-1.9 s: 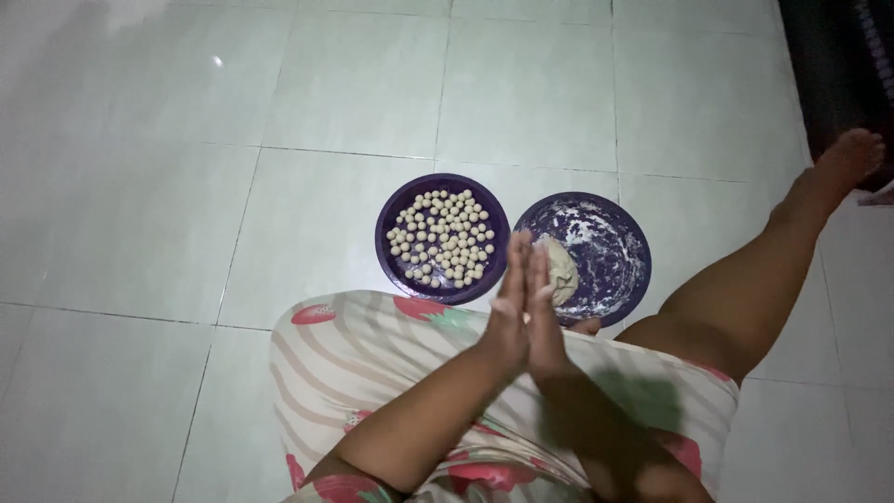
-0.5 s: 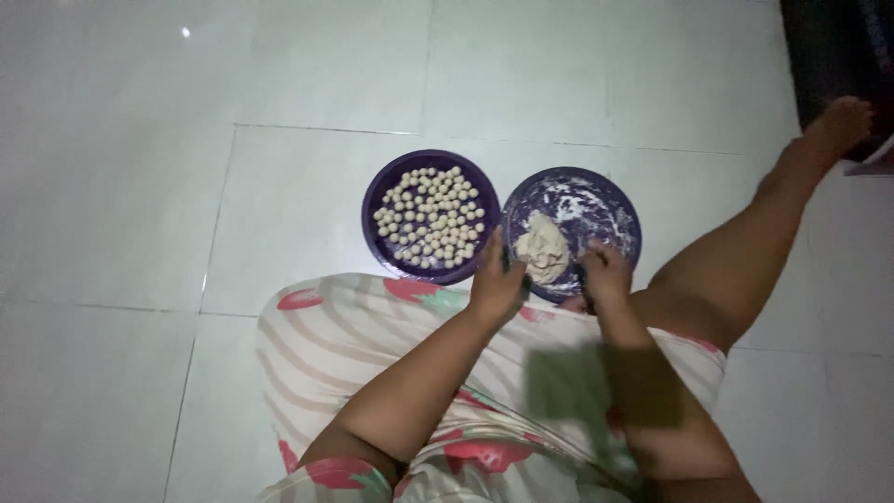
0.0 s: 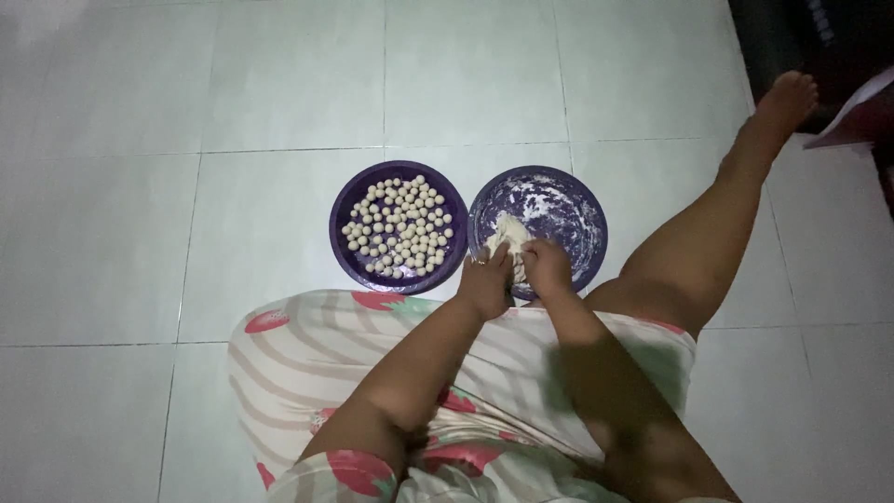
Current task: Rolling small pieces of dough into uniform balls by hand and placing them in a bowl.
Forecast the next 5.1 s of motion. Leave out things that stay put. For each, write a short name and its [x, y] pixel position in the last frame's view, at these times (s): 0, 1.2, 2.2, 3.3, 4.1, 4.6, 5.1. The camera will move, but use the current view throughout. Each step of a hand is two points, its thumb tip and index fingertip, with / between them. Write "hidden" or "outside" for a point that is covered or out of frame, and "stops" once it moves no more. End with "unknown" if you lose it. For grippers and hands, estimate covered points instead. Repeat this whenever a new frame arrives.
small dough ball: hidden [514, 249] [485, 255] [500, 257] [493, 258] [466, 272] hidden
left hand: [508, 292]/[512, 255] [512, 264]/[511, 241] [476, 245]/[494, 258] [497, 260]/[510, 245] [501, 261]/[514, 243] [418, 223]/[484, 210] [434, 264]/[467, 205]
right hand: [520, 256]/[523, 244] [523, 252]/[524, 241] [488, 280]/[512, 253] [488, 279]/[505, 237] [495, 261]/[498, 255] [473, 287]/[470, 252] unknown

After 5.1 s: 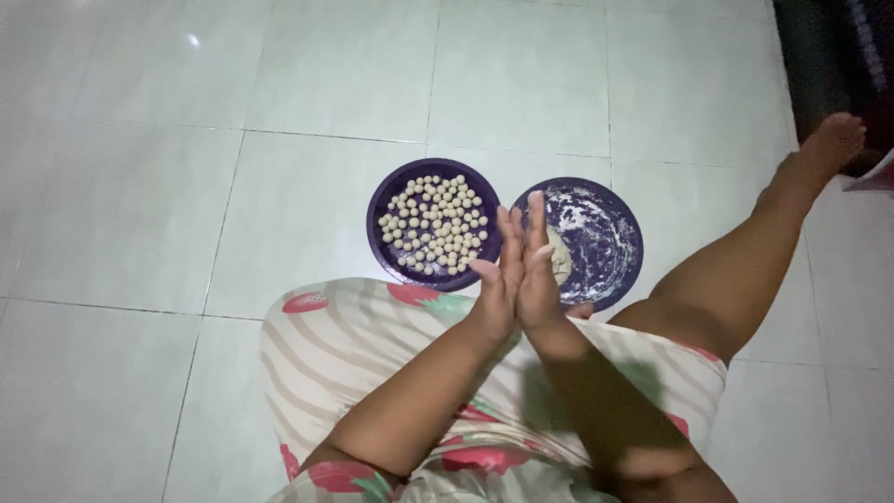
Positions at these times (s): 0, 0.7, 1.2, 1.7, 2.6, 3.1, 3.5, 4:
left hand: [471, 263]/[505, 208] [503, 267]/[497, 201] [466, 266]/[496, 202] [458, 275]/[499, 211] [479, 274]/[504, 218] [500, 261]/[507, 216] [481, 261]/[487, 219] [475, 262]/[488, 217]

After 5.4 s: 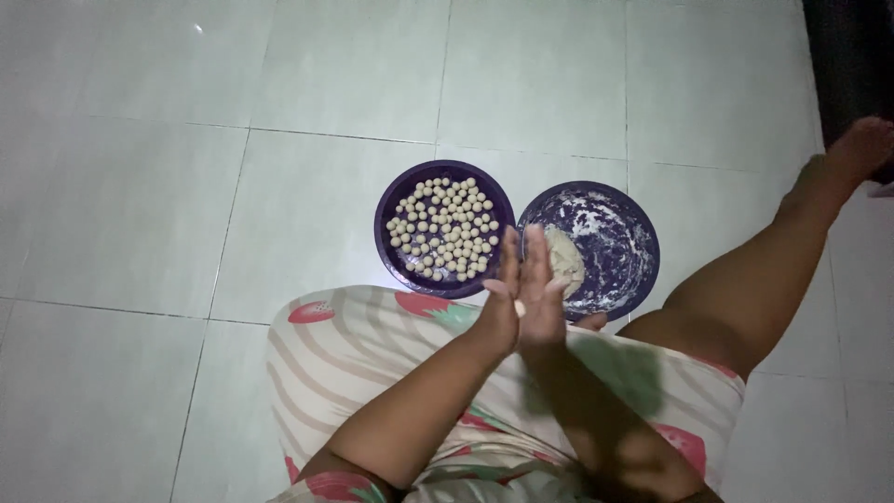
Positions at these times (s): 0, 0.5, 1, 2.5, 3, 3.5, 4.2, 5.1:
left hand: [486, 282]/[507, 227] [497, 287]/[529, 228] [490, 298]/[515, 228] [497, 278]/[503, 232] [491, 290]/[515, 228] [507, 263]/[464, 242] [515, 267]/[518, 261] [519, 271]/[521, 266]
right hand: [562, 275]/[536, 235] [568, 273]/[550, 230] [554, 281]/[542, 236] [550, 262]/[543, 233] [540, 274]/[536, 252] [496, 254]/[495, 239] [605, 260]/[610, 253] [553, 270]/[563, 260]

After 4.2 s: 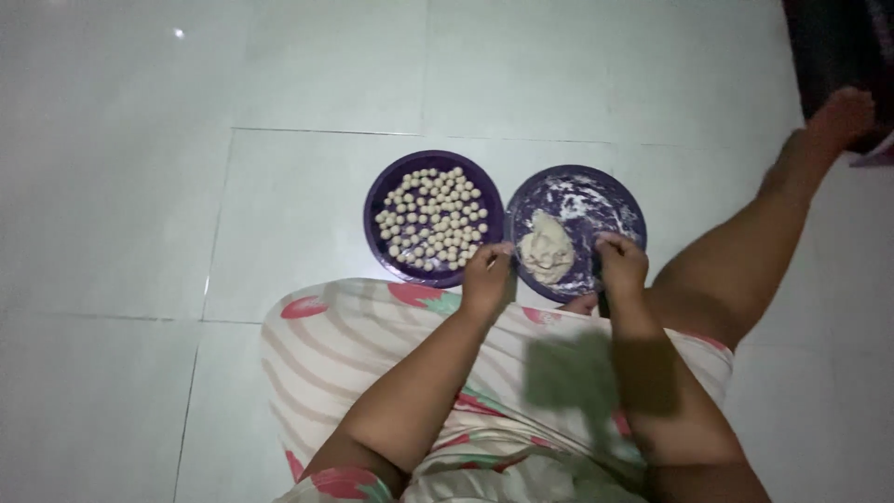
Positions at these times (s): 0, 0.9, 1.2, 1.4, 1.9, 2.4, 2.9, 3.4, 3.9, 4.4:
large lump of dough: [545, 247] [547, 243] [548, 245] [551, 246] [548, 245] [553, 246] [551, 242] [553, 232] [539, 229] [544, 229]
left hand: [505, 252]/[508, 246] [509, 256]/[511, 251] [509, 257]/[511, 251] [509, 256]/[511, 250] [512, 256]/[516, 251] [519, 261]/[519, 251] [555, 243]/[548, 223] [564, 251]/[570, 225] [557, 255]/[570, 238] [563, 279]/[563, 244]
right hand: [596, 242]/[601, 235] [545, 255]/[554, 244] [558, 252]/[555, 249] [554, 262]/[558, 247] [555, 254]/[562, 246] [567, 253]/[569, 239] [558, 256]/[559, 241] [571, 245]/[577, 234] [579, 244]/[582, 235] [599, 239]/[594, 227]

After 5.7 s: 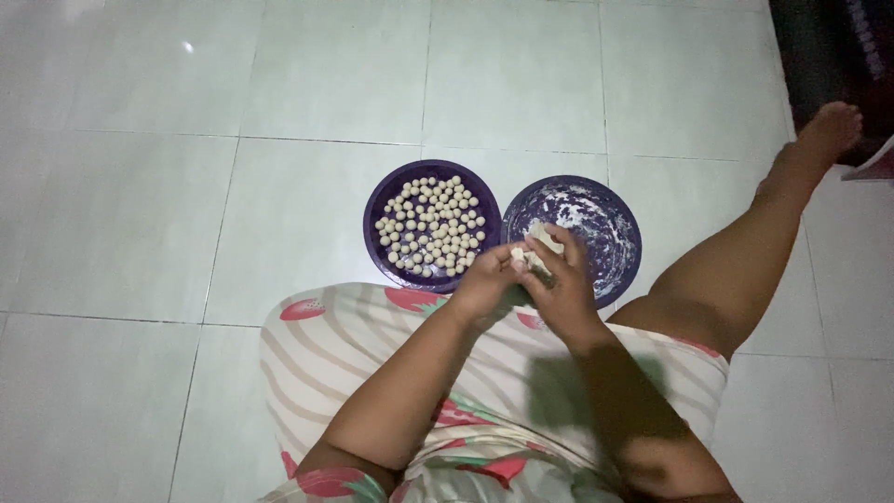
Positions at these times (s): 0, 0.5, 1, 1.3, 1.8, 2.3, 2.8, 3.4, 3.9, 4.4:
small dough ball: [518, 256] [514, 261] [523, 264] [519, 259] [520, 266] [526, 265] [512, 290] [517, 290] [522, 291] hidden
left hand: [524, 262]/[532, 245] [519, 252]/[531, 265] [513, 259]/[531, 250] [510, 263]/[523, 251] [529, 266]/[537, 262] [481, 236]/[522, 238] [455, 236]/[522, 218] [473, 257]/[498, 216] [476, 262]/[507, 206] [473, 261]/[497, 210]
right hand: [515, 275]/[525, 241] [515, 277]/[515, 253] [520, 269]/[522, 256] [519, 270]/[520, 252] [518, 277]/[517, 250] [521, 270]/[521, 260] [547, 245]/[549, 208] [556, 238]/[556, 203] [554, 249]/[554, 213] [545, 259]/[545, 223]

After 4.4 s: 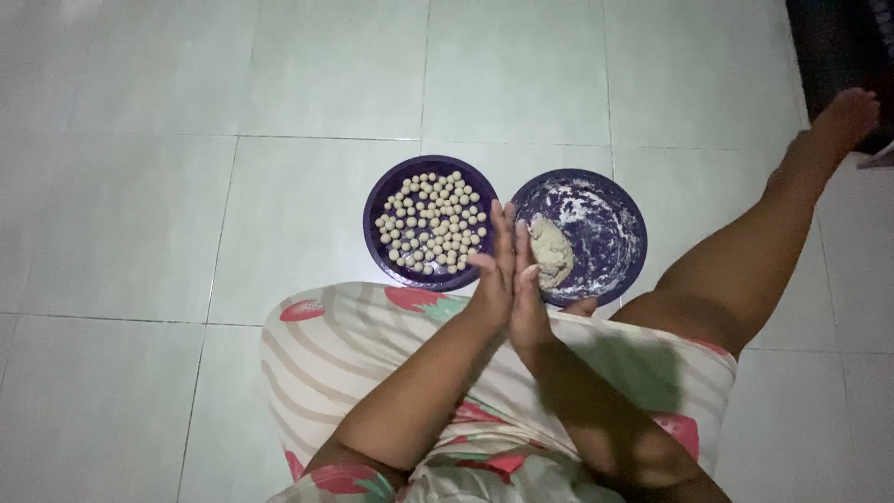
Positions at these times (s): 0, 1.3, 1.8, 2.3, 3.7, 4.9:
left hand: [471, 259]/[496, 207] [486, 258]/[502, 210] [491, 259]/[505, 211] [493, 265]/[500, 223] [504, 282]/[522, 228] [502, 291]/[539, 225]

